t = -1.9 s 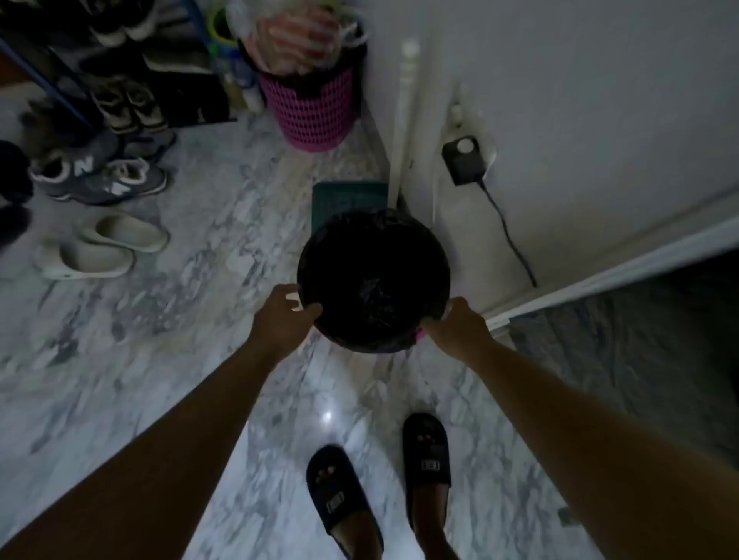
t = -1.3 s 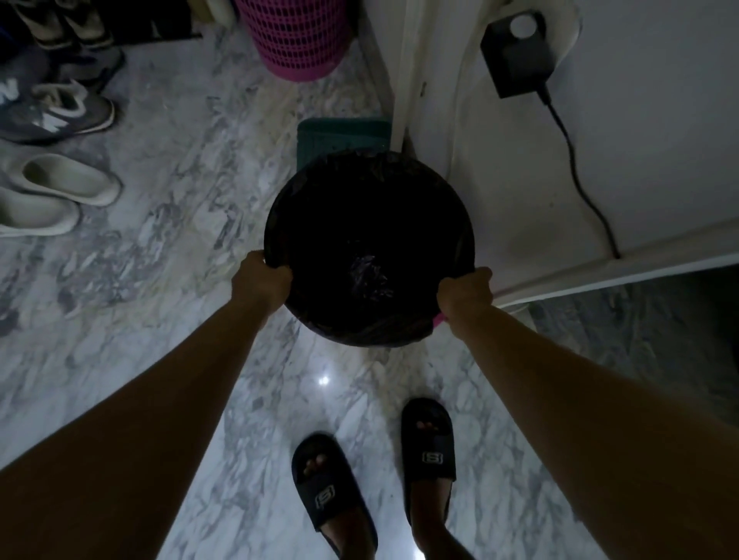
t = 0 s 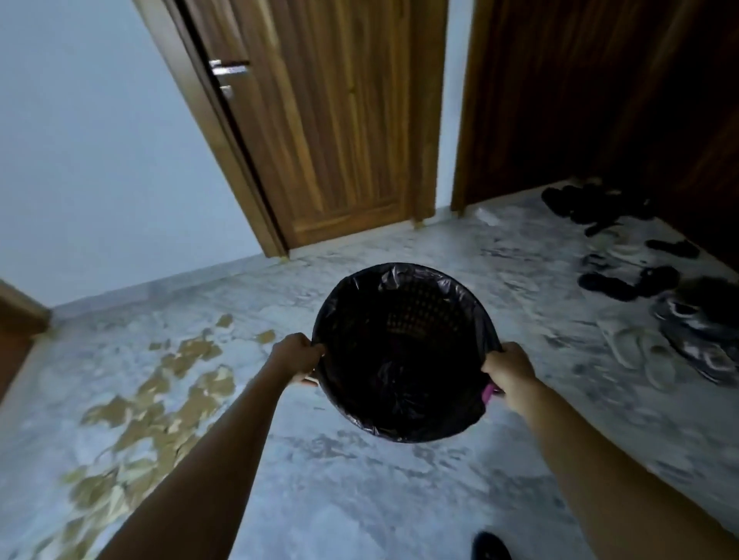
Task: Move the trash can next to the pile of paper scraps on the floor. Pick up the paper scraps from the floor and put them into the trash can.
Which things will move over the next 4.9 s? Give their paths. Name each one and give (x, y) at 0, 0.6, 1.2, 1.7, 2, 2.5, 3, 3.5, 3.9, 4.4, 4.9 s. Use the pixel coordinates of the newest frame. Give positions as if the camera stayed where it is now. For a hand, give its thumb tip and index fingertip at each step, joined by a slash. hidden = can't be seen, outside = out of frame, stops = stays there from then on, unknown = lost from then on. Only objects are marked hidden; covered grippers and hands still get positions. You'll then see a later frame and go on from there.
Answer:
pink trash can with black liner: (406, 352) (325, 327) (334, 326) (339, 329) (337, 322) (312, 340) stops
left hand: (321, 349)/(314, 361) (246, 309)/(248, 313) (282, 315)/(281, 313) (297, 315)/(292, 320) (292, 305)/(285, 310) (202, 304)/(196, 310) (60, 432)/(45, 440) (87, 415)/(67, 416) (172, 404)/(159, 397) (221, 434)/(218, 413) (223, 434)/(215, 432)
right hand: (490, 367)/(488, 369) (358, 286)/(360, 286) (355, 287)/(352, 288) (351, 297)/(354, 298) (340, 291)/(344, 290) (246, 283)/(250, 283) (123, 373)/(124, 360) (141, 364)/(138, 350) (205, 370)/(200, 360) (242, 405)/(245, 383) (245, 407)/(252, 399)

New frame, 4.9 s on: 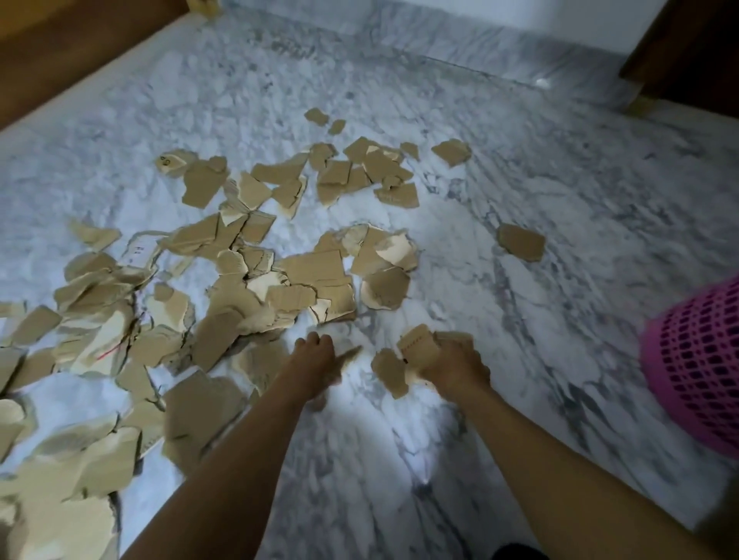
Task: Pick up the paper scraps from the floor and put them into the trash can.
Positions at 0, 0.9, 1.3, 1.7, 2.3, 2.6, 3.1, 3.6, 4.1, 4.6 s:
handful of brown paper scraps: (339, 364) (278, 395) (276, 392) (307, 361) (282, 315) (286, 319) (283, 287) (246, 302) (277, 300) (319, 286)
handful of brown paper scraps: (418, 356) (376, 384) (432, 340) (437, 351) (393, 304) (373, 320) (377, 309) (340, 314) (375, 325) (383, 321)
left hand: (337, 377)/(325, 357) (275, 408)/(257, 347) (281, 384)/(272, 378) (317, 367)/(311, 356) (293, 313)/(290, 305) (292, 325)/(285, 295) (289, 279)/(281, 263) (252, 307)/(252, 297) (279, 310)/(283, 294) (325, 299)/(317, 277)
right hand: (413, 367)/(432, 356) (378, 381)/(387, 364) (426, 341)/(439, 339) (437, 369)/(454, 333) (381, 309)/(391, 294) (363, 325)/(378, 304) (354, 316)/(374, 287) (324, 318)/(330, 284) (355, 328)/(371, 311) (373, 322)/(393, 290)

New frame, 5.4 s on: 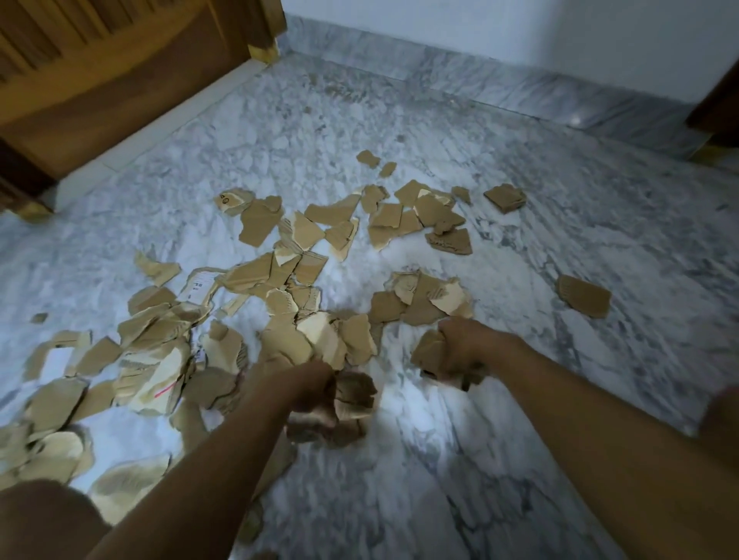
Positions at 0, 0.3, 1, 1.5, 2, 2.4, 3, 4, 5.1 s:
handful of brown paper scraps: (341, 406) (348, 421) (351, 413) (363, 372) (400, 401) (325, 368) (317, 347) (497, 311) outside
handful of brown paper scraps: (439, 358) (386, 357) (396, 359) (443, 380) (455, 344) (414, 344) (388, 355) (546, 331) outside
left hand: (332, 421)/(331, 400) (333, 416)/(351, 386) (342, 415)/(347, 394) (362, 385)/(354, 371) (392, 410)/(395, 372) (331, 371)/(335, 340) (322, 342)/(319, 333) (524, 292)/(527, 300) outside
right hand: (435, 375)/(440, 350) (382, 378)/(378, 347) (392, 376)/(401, 354) (421, 390)/(432, 358) (433, 346)/(452, 325) (396, 343)/(419, 322) (384, 359)/(393, 319) (553, 299)/(566, 302) outside

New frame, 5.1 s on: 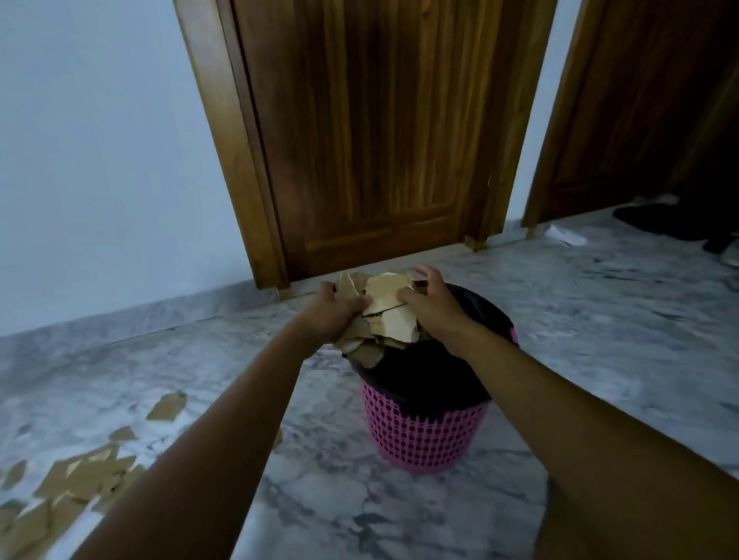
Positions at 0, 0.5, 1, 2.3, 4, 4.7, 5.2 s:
handful of brown paper scraps: (358, 321) (428, 367) hidden hidden hidden hidden hidden
handful of brown paper scraps: (393, 309) (451, 363) hidden hidden hidden hidden hidden
handful of brown paper scraps: (144, 555) (144, 555) (144, 555) (152, 559) (58, 553) (71, 505) (78, 476)
handful of brown paper scraps: (267, 432) (267, 432) (267, 432) (252, 440) (137, 500) (150, 442) (158, 407)
left hand: (375, 295)/(345, 289) (423, 299)/(399, 299) (245, 344)/(244, 345) (158, 557)/(97, 550) (46, 521)/(42, 524) unknown
right hand: (399, 290)/(413, 267) (448, 303)/(461, 293) (272, 339)/(277, 341) (247, 453)/(264, 421) (134, 494)/(137, 463) unknown

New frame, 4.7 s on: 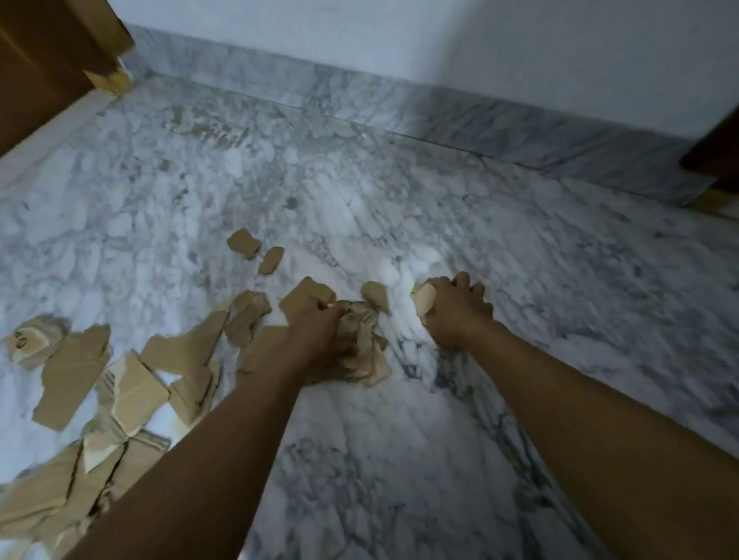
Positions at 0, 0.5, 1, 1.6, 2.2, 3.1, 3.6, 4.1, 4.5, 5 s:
handful of brown paper scraps: (296, 357) (314, 317) (322, 331) (273, 317) (212, 364) (255, 367) (207, 405) (241, 406) (250, 403) (247, 404)
handful of brown paper scraps: (400, 345) (431, 301) (379, 319) (372, 310) (365, 324) (384, 362) (321, 320) (330, 321) (307, 312) (290, 366)

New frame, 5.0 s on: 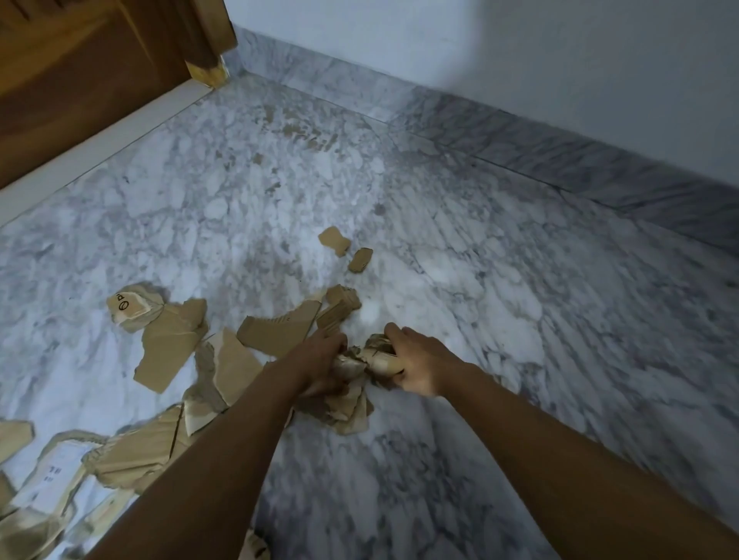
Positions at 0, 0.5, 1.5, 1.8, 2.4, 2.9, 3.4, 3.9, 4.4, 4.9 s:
handful of brown paper scraps: (344, 390) (344, 390) (342, 392) (341, 392) (383, 390) (543, 289) hidden hidden hidden hidden
handful of brown paper scraps: (382, 360) (447, 366) (443, 415) (440, 400) (501, 333) (635, 310) hidden hidden hidden hidden
left hand: (349, 385)/(342, 354) (349, 389)/(348, 346) (346, 390)/(346, 350) (349, 392)/(344, 356) (401, 397)/(391, 379) (580, 292)/(556, 283) unknown
right hand: (392, 380)/(388, 340) (453, 388)/(452, 377) (452, 429)/(457, 419) (446, 414)/(457, 394) (497, 368)/(496, 355) (610, 309)/(614, 297) unknown

